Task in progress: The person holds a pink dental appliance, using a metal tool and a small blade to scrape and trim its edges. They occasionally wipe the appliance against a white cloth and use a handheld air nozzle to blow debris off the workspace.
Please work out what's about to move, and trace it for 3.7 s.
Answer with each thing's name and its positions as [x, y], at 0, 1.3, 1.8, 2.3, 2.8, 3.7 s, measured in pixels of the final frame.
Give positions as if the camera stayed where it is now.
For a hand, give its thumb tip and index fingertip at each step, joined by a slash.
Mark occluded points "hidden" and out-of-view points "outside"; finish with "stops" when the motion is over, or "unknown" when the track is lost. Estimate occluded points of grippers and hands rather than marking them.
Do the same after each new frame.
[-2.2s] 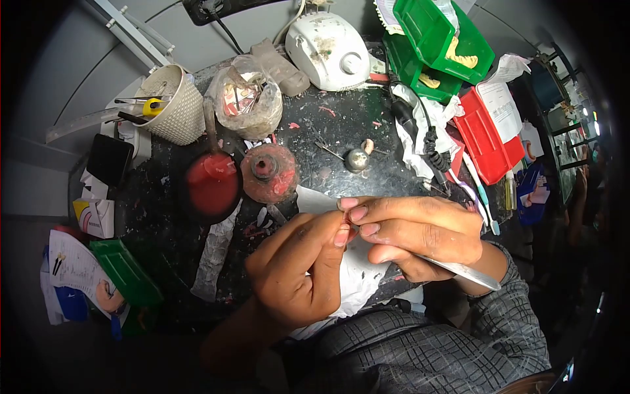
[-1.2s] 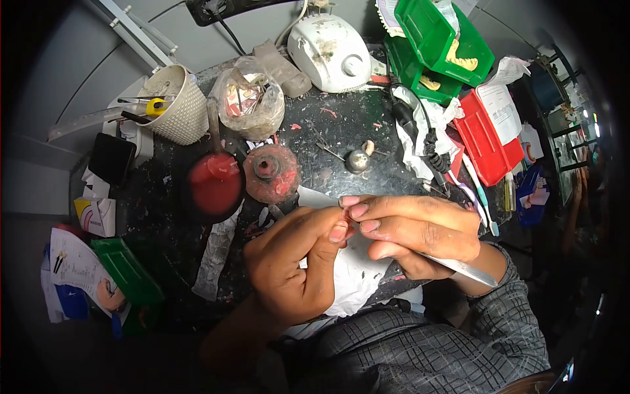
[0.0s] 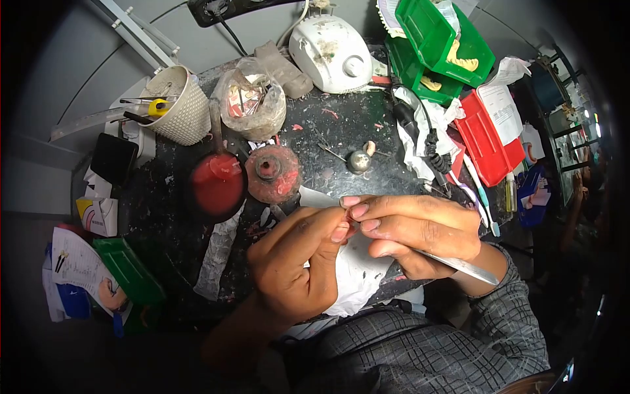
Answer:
pink dental appliance: [349, 226] [347, 225] [349, 223] [361, 227] [358, 219] [315, 205]
metal scalpel: [430, 256] [433, 203] [423, 183] [446, 189] [435, 189] [398, 214]
left hand: [334, 218]/[346, 207] [335, 216]/[342, 209] [334, 216]/[344, 207] [347, 224]/[357, 217] [339, 225]/[343, 202] [330, 228]/[317, 179]
right hand: [366, 249]/[369, 221] [379, 216]/[372, 207] [380, 201]/[369, 199] [398, 195]/[382, 177] [385, 210]/[388, 184] [366, 212]/[359, 174]

